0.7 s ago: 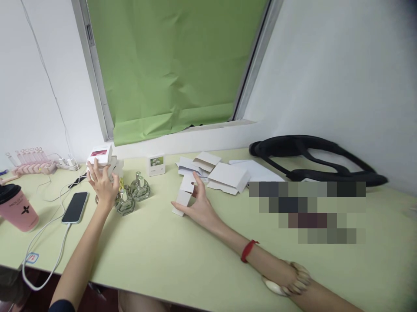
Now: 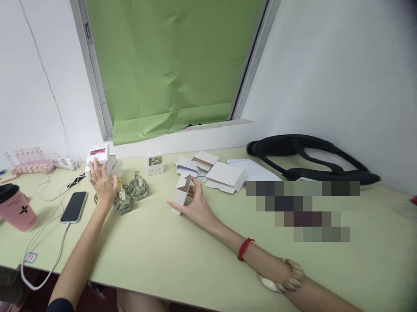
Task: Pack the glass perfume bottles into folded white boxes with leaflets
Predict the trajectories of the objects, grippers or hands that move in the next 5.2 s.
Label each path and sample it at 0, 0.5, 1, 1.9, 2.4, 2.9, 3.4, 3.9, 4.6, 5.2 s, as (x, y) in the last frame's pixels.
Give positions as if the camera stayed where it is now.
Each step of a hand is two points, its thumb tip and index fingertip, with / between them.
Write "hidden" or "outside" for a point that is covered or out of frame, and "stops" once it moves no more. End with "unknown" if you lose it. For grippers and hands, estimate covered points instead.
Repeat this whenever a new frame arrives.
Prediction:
white cardboard insert: (182, 194) (182, 194) (181, 194) (181, 194) (192, 183) (208, 182) (201, 182) (198, 179) stops
white box with red picture: (98, 155) (103, 152) (106, 161) (138, 177) (176, 205) (191, 214) stops
white box with yellow-brown picture: (65, 223) (65, 223) (65, 223) (65, 223) (65, 223) (65, 223) (68, 215) (78, 183) (91, 168) hidden
left hand: (113, 175)/(106, 163) (111, 174)/(104, 161) (113, 174)/(107, 160) (142, 198)/(145, 182) (173, 231)/(187, 217) (167, 237)/(185, 224) (78, 229)/(66, 203) (86, 190)/(71, 175) (95, 176)/(91, 170) (102, 170)/(98, 170)
right hand: (167, 200)/(189, 176) (167, 200)/(188, 176) (167, 201)/(188, 177) (168, 201)/(187, 177) (175, 195)/(195, 175) (190, 185)/(219, 172) (186, 183)/(214, 171) (185, 182)/(210, 169) stops

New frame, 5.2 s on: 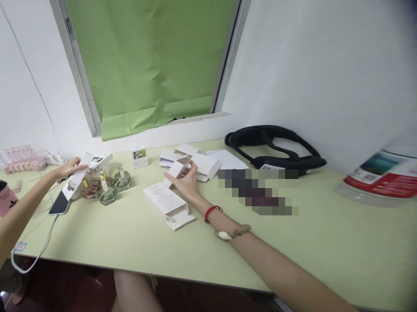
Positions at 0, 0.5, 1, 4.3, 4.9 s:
white cardboard insert: (177, 170) (177, 170) (176, 169) (162, 168) (162, 169)
white box with yellow-brown picture: (76, 181) (79, 178) (64, 169) (91, 153) (91, 153)
white box with green picture: (98, 162) (98, 162) (98, 162) (101, 130) (100, 158)
left hand: (87, 165)/(85, 166) (90, 166)/(86, 166) (78, 153)/(71, 151) (108, 128)/(97, 126) (138, 167)/(141, 156)
right hand: (164, 173)/(188, 160) (166, 173)/(187, 159) (165, 171)/(188, 157) (153, 180)/(167, 158) (154, 180)/(167, 159)

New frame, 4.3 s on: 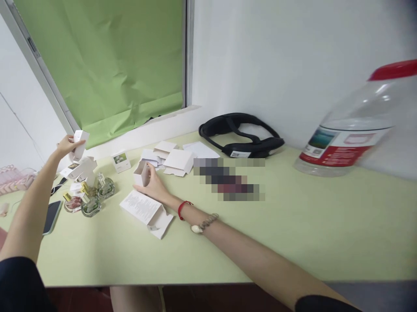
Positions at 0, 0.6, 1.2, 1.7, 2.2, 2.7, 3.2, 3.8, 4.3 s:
white cardboard insert: (141, 172) (142, 174) (153, 175) (158, 169) (158, 171) (158, 170) (164, 171) (159, 180) hidden
white box with red picture: (143, 209) (143, 209) (145, 207) (145, 215) (133, 200) (133, 205) (133, 207) (139, 213) (141, 223)
white box with green picture: (80, 144) (80, 171) stops
left hand: (85, 141)/(75, 140) (115, 177)/(117, 165) (136, 207)/(137, 194) (145, 229)/(137, 199) (138, 214)/(126, 193) (138, 215)/(131, 195) (127, 201)/(124, 193) (130, 205)/(132, 205) (140, 214)/(140, 201)
right hand: (134, 186)/(145, 162) (135, 186)/(145, 163) (141, 185)/(156, 163) (147, 181)/(164, 160) (152, 182)/(165, 161) (154, 182)/(164, 163) (157, 166)/(160, 166) (156, 171)/(156, 176) unknown

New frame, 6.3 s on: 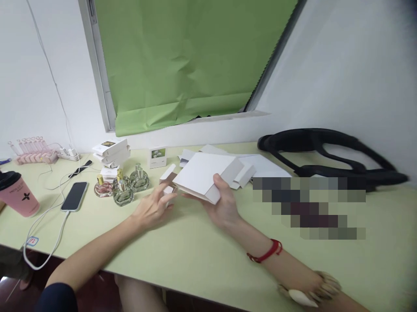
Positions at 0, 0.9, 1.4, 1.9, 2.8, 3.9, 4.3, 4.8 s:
white cardboard insert: (205, 175) (206, 175) (196, 180) (199, 178) (209, 179) hidden hidden hidden
white box with red picture: (168, 180) (173, 188) (170, 191) (173, 190) (175, 201) (164, 187) (167, 189) (167, 187)
left hand: (170, 204)/(176, 194) (178, 215)/(195, 209) (174, 208)/(173, 201) (175, 207)/(174, 202) (184, 213)/(184, 206) (158, 189)/(163, 181) (155, 185)/(158, 181) (159, 187)/(145, 171)
right hand: (210, 173)/(201, 172) (191, 185)/(204, 175) (184, 193)/(191, 180) (181, 190)/(194, 169) (183, 195)/(218, 164) (171, 193)/(170, 178) (172, 192)/(167, 178) (169, 195)/(185, 165)

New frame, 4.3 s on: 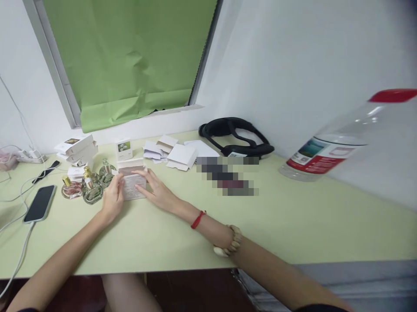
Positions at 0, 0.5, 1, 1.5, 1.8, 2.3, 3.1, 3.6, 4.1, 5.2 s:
white box with red picture: (132, 183) (133, 181) (162, 164) (141, 181) (138, 183) (138, 186) (141, 174) (145, 168) (140, 181) (140, 184)
left hand: (122, 181)/(124, 177) (125, 182)/(112, 169) (119, 180)/(119, 182) unknown
right hand: (137, 186)/(131, 173) (134, 188)/(145, 159) (156, 165)/(145, 167) (141, 173)/(145, 173) (137, 184)/(145, 165) (137, 188)/(139, 173) (142, 177)/(147, 164) (145, 173)/(157, 154) (146, 186)/(138, 173) (142, 193)/(138, 176)

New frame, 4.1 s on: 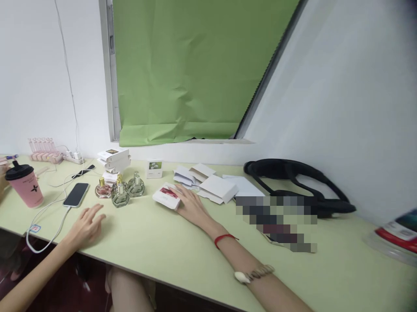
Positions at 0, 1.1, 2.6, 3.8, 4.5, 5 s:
pink glass perfume bottle: (104, 190) (104, 190) (96, 200) (162, 192) (165, 191) (166, 191)
left hand: (98, 221)/(104, 216) (90, 267)/(97, 251) (96, 202)/(93, 197) (150, 189)/(156, 187) (158, 196)/(160, 188) (156, 195)/(152, 182)
right hand: (174, 204)/(168, 189) (168, 210)/(167, 193) (164, 196)/(166, 190) (158, 203)/(162, 188) (171, 198)/(169, 185) (177, 193)/(176, 179)

